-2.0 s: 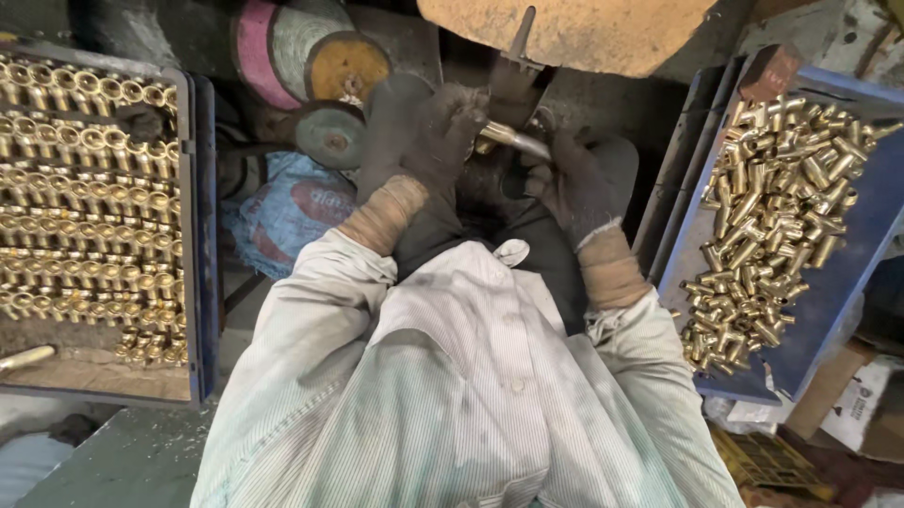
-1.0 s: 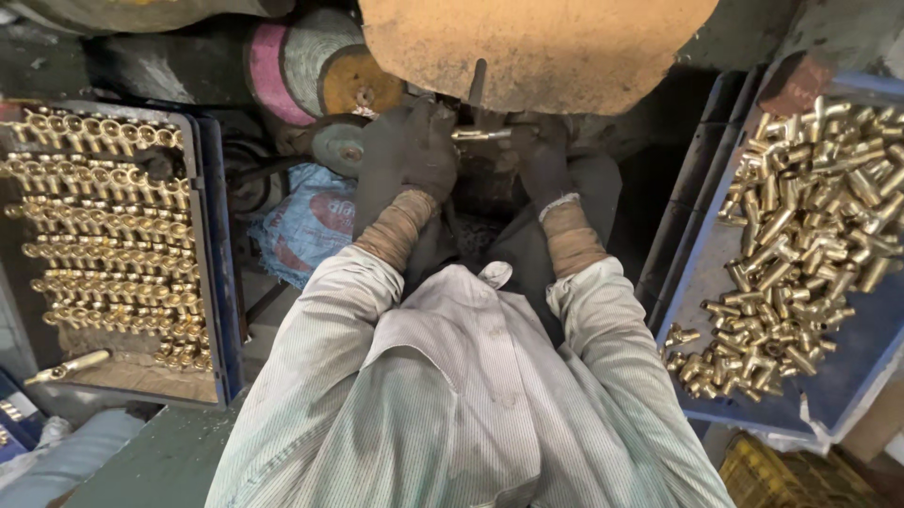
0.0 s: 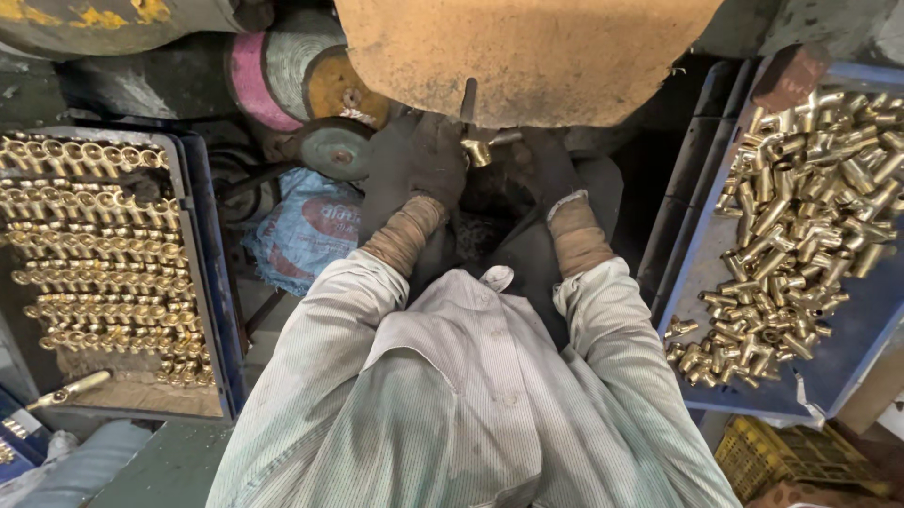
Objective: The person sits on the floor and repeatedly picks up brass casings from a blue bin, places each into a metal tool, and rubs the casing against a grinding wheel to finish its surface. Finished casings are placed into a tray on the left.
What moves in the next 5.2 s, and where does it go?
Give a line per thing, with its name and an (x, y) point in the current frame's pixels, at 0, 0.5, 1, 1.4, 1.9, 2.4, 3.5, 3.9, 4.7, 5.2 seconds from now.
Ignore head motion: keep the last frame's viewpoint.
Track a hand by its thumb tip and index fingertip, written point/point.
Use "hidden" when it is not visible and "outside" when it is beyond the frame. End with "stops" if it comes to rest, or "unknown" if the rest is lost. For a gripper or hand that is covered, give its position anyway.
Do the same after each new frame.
brass tee fitting: (477, 148) (470, 145) (481, 139) (478, 150) (478, 143) (486, 176) (506, 142) (467, 175) (507, 260) (525, 237)
steel holding rod: (507, 137) (515, 136) (523, 135) (506, 136) (512, 167) (522, 209) (529, 137) (494, 205) (500, 312) (506, 303)
left hand: (448, 126)/(442, 112) (450, 133)/(447, 129) (447, 138)/(447, 128) (450, 132)/(452, 122) (452, 137)/(454, 129) (469, 123)/(481, 154) (523, 136)/(496, 95) (458, 131)/(463, 116) (526, 233)/(531, 235) (553, 170)/(572, 176)
right hand: (522, 136)/(518, 135) (500, 156)/(505, 140) (538, 145)/(543, 140) (523, 128)/(518, 128) (507, 151)/(511, 130) (513, 223)/(530, 197) (559, 156)/(529, 129) (511, 210)/(496, 206) (465, 335)/(483, 311) (468, 326)/(485, 304)

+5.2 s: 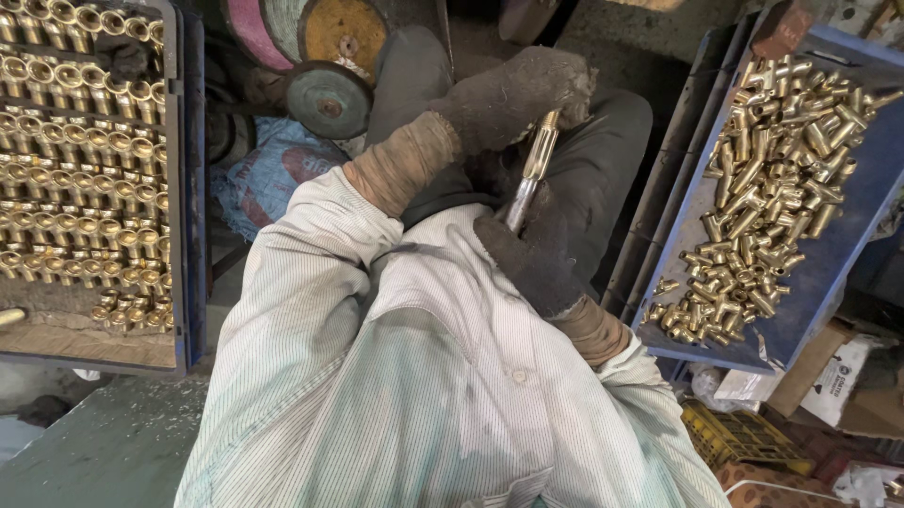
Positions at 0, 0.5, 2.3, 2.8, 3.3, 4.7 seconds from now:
brass tee fitting: (542, 145) (517, 136) hidden hidden hidden hidden
steel holding rod: (521, 205) (526, 191) (413, 176) (415, 186) (391, 199) hidden
left hand: (572, 88)/(590, 97) (532, 75)/(541, 85) unknown
right hand: (478, 228)/(498, 207) (510, 221)/(500, 183) (431, 174)/(421, 175) (432, 183)/(424, 182) (408, 209)/(393, 196) (681, 224)/(686, 207)

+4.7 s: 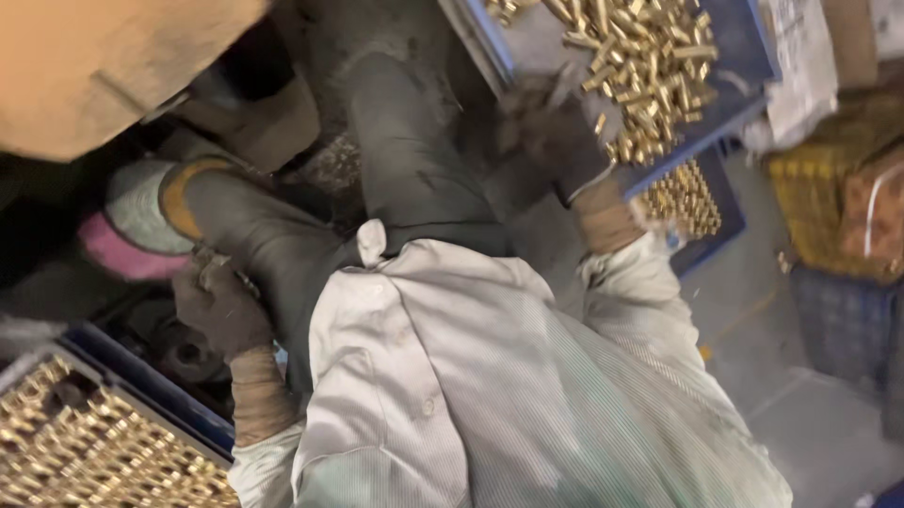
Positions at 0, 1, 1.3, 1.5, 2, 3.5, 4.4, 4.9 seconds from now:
steel holding rod: hidden hidden (384, 176) (386, 183) (391, 201) (343, 131) (349, 113) (339, 131)
brass tee fitting: hidden (523, 133) (396, 217) (355, 209) (359, 197) (301, 159) (305, 150) (294, 158)
red-brown polishing compound block: hidden hidden hidden hidden hidden (400, 96) (317, 164) (397, 43)
left hand: (216, 266)/(216, 257) (324, 205)/(322, 189) (370, 196)/(382, 177) (320, 193)/(344, 190) (345, 215)/(331, 182) (275, 176)/(269, 169) (303, 162)/(291, 144) (293, 186)/(274, 158)
right hand: (525, 117)/(518, 98) (522, 157)/(511, 137) (395, 214)/(373, 187) (380, 186)/(377, 171) (383, 182)/(384, 172) (391, 122)/(377, 77) (313, 153)/(305, 160) (393, 57)/(384, 36)

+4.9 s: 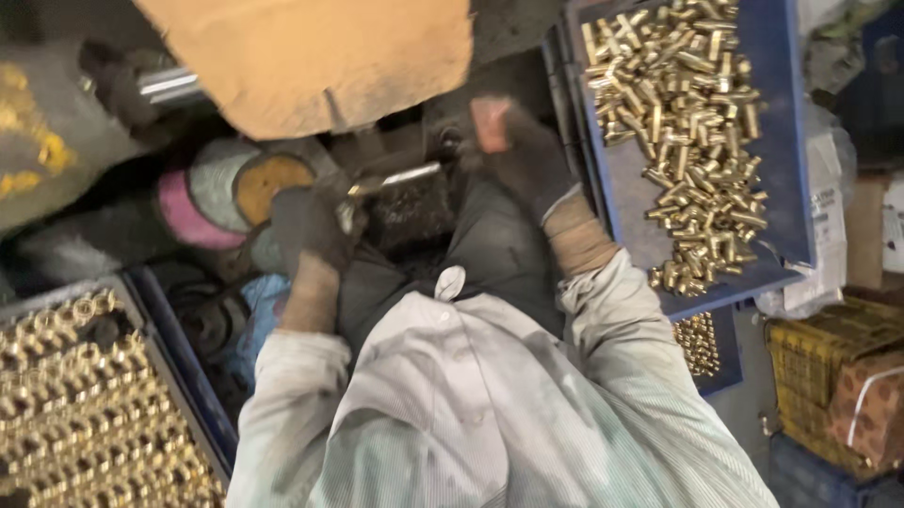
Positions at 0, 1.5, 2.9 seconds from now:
steel holding rod: (412, 175) (395, 175) (394, 176)
red-brown polishing compound block: (492, 123) (564, 26) (564, 26)
left hand: (357, 211)/(350, 183) (320, 195)/(311, 175) (319, 169)/(323, 180)
right hand: (486, 135)/(482, 115) (415, 176)/(411, 170) (413, 177)/(403, 171)

